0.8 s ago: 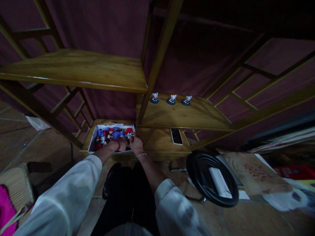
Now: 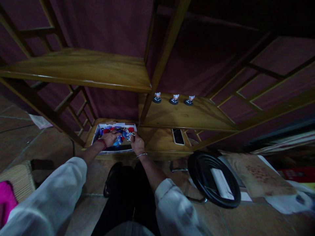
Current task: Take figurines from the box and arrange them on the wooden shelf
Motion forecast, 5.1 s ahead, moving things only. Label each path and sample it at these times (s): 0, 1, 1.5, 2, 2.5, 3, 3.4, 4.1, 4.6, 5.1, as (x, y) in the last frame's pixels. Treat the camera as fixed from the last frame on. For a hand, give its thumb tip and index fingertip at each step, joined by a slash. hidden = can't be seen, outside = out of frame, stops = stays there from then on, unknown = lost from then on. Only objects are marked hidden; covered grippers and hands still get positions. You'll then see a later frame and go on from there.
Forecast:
small white figurine with dark base: (133, 134) (127, 142) (128, 140) (128, 140) (128, 138) stops
left hand: (116, 139)/(122, 136) (122, 135)/(126, 135) (127, 137)/(133, 135) (124, 137)/(129, 135) (123, 139)/(127, 134) (122, 143)/(126, 140) (114, 143)/(121, 141) (120, 144)/(123, 142) (119, 137)/(121, 136) (119, 138)/(121, 136)
right hand: (132, 136)/(132, 134) (126, 143)/(128, 143) (127, 142)/(128, 142) (127, 142)/(129, 141) (127, 140)/(128, 138) stops

